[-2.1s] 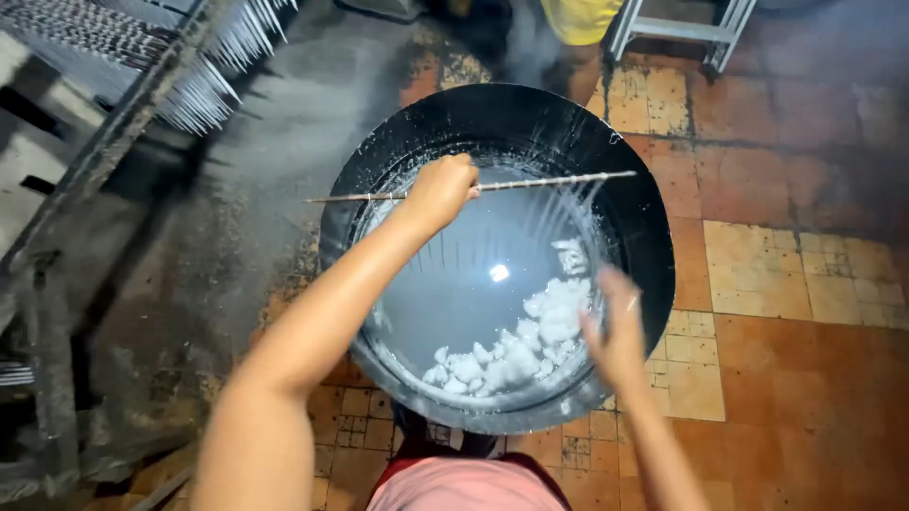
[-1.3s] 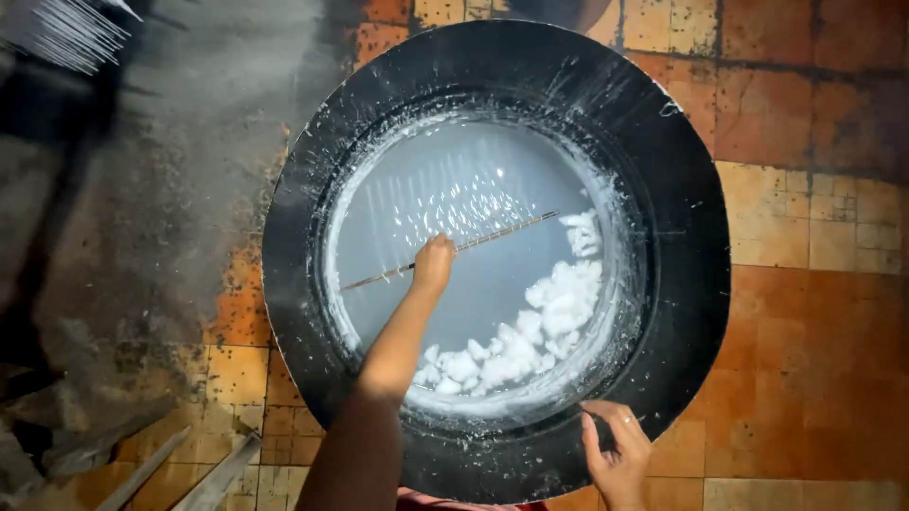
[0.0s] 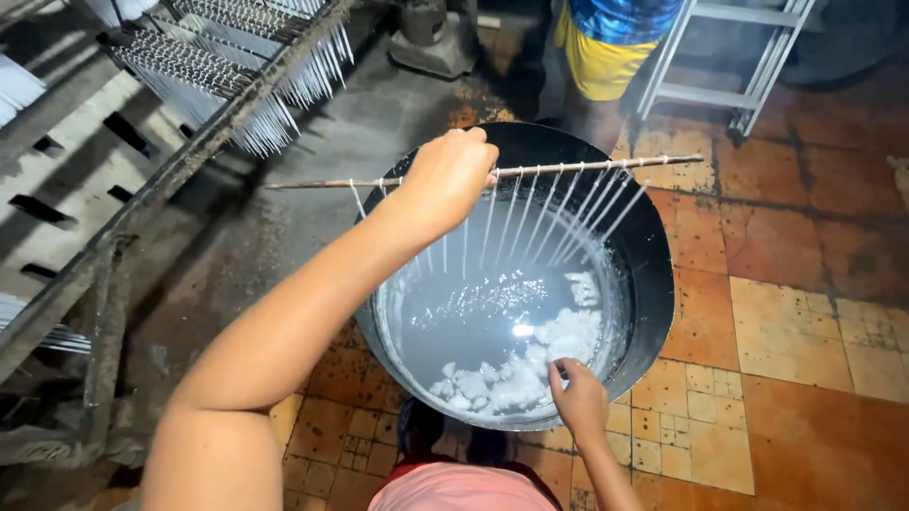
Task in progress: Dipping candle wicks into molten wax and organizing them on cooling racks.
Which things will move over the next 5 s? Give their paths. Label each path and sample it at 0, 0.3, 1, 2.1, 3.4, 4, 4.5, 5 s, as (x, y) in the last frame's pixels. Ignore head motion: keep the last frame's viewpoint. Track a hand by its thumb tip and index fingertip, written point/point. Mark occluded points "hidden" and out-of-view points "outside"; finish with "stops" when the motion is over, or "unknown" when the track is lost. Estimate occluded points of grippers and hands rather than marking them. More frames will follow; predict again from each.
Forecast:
wooden rod with hanging wicks: (486, 172) (487, 203) (490, 218) (475, 295) (455, 192) (455, 209) (451, 218) (449, 225)
left hand: (491, 183)/(475, 179) (492, 212)/(474, 212) (496, 226)/(483, 224) (465, 296)/(471, 294) (490, 197)/(472, 200) (524, 220)/(506, 200) (534, 229)/(515, 217) (457, 235)/(454, 224)
right hand: (552, 368)/(553, 369) (607, 306)/(618, 285) (614, 282)/(630, 227) (554, 339)/(551, 331) (632, 210)/(631, 188) (638, 224)/(633, 215) (631, 231)/(626, 222) (625, 234)/(618, 222)

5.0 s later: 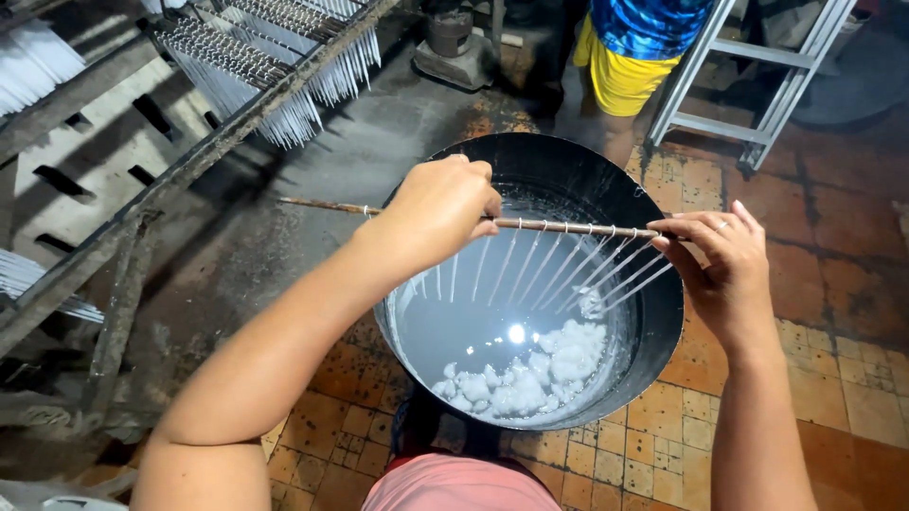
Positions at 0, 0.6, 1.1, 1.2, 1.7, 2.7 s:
wooden rod with hanging wicks: (486, 221) (486, 233) (495, 217) (491, 229) (485, 295) (513, 188)
left hand: (493, 231)/(491, 221) (520, 249)/(510, 237) (504, 224)/(498, 217) (498, 229)/(496, 231) (481, 299)/(487, 298) (518, 187)/(517, 185)
right hand: (656, 243)/(651, 230) (654, 249)/(651, 238) (566, 364)/(574, 343) (561, 364)/(567, 348) (562, 347)/(565, 345) (570, 373)/(572, 376)

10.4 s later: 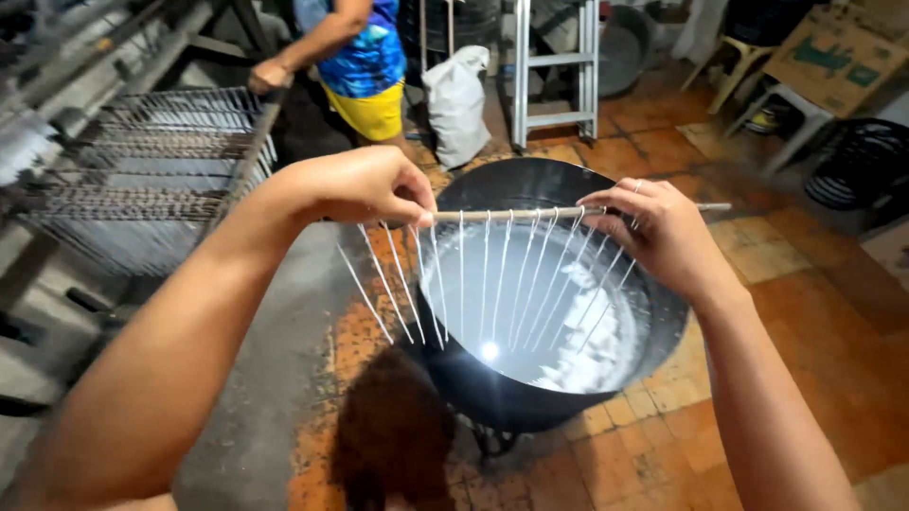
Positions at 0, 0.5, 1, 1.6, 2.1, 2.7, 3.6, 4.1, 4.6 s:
wooden rod with hanging wicks: (497, 214) (576, 182) (584, 155) (588, 198) (529, 239) (515, 302) (512, 303) (536, 251) (635, 193)
left hand: (426, 228)/(425, 224) (537, 191)/(535, 183) (585, 166)/(580, 162) (592, 202)/(585, 203) (520, 246)/(516, 247) (511, 307)/(508, 310) (504, 310)/(505, 311) (532, 258)/(527, 259) (615, 204)/(609, 207)
right hand: (584, 224)/(580, 208) (665, 198)/(662, 185) (658, 163)/(654, 154) (695, 162)/(706, 123) (675, 272)/(689, 266) (681, 259)/(687, 256) (682, 266)/(690, 263) (670, 252)/(698, 233) (711, 177)/(703, 166)

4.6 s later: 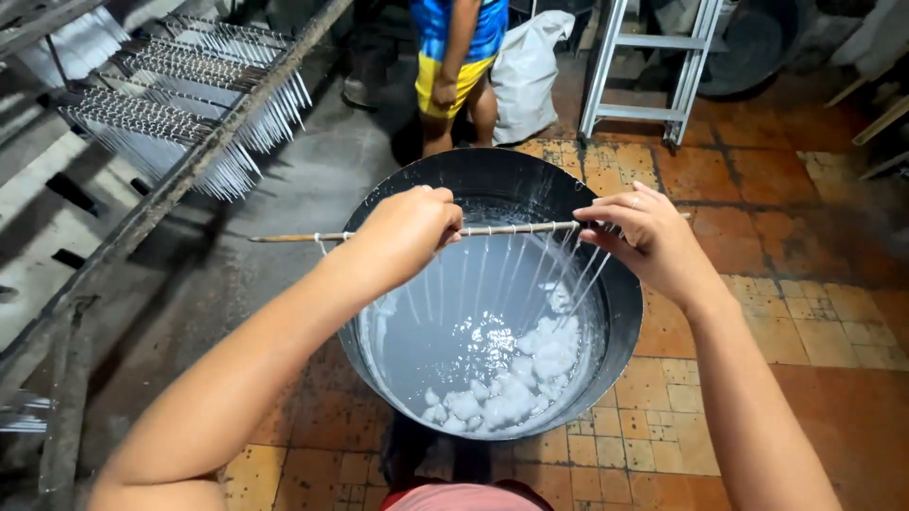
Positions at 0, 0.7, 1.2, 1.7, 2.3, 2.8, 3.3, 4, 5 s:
wooden rod with hanging wicks: (472, 231) (460, 232) (471, 226) (464, 228) (458, 302) (460, 312) (460, 256) (451, 203) (455, 234)
left hand: (453, 238)/(443, 240) (446, 239)/(438, 240) (451, 234)/(441, 229) (459, 235)/(453, 229) (452, 304)/(450, 303) (453, 317)/(451, 317) (452, 260)/(448, 261) (442, 213)/(436, 207) (452, 241)/(445, 235)
right hand: (585, 238)/(579, 220) (553, 238)/(549, 224) (556, 231)/(549, 221) (597, 233)/(619, 200) (634, 319)/(656, 315) (632, 312)/(646, 310) (633, 319)/(654, 312) (608, 215)/(603, 192) (630, 313)/(678, 305)

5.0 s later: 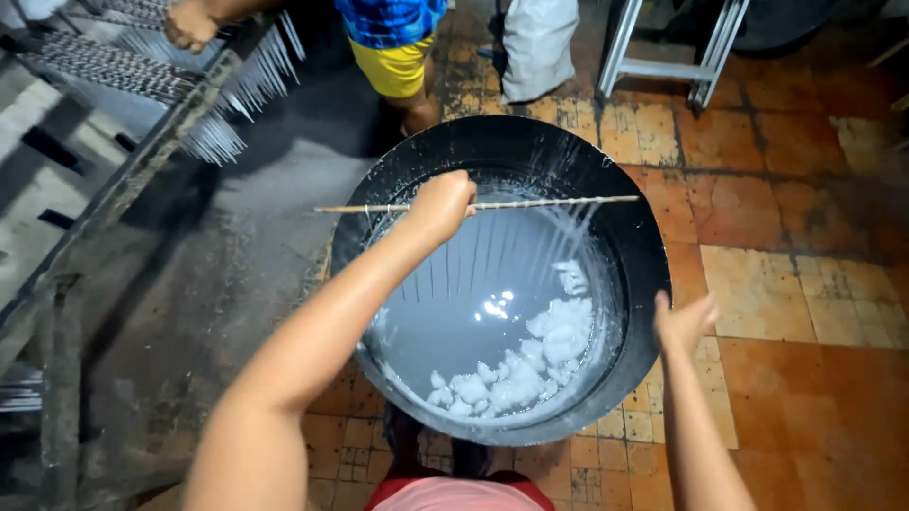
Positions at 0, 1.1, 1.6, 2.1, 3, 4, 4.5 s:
wooden rod with hanging wicks: (477, 206) (471, 286) (476, 207) (516, 191) (534, 218) (466, 271) (469, 278)
left hand: (473, 214)/(466, 207) (458, 292)/(460, 294) (471, 211)/(461, 209) (499, 198)/(486, 193) (515, 227)/(506, 218) (467, 273)/(460, 275) (463, 283)/(463, 285)
right hand: (661, 296)/(716, 289) (656, 305)/(670, 300) (654, 288)/(705, 272) (583, 204)/(577, 185) (606, 231)/(598, 217) (660, 314)/(675, 333) (658, 309)/(667, 320)

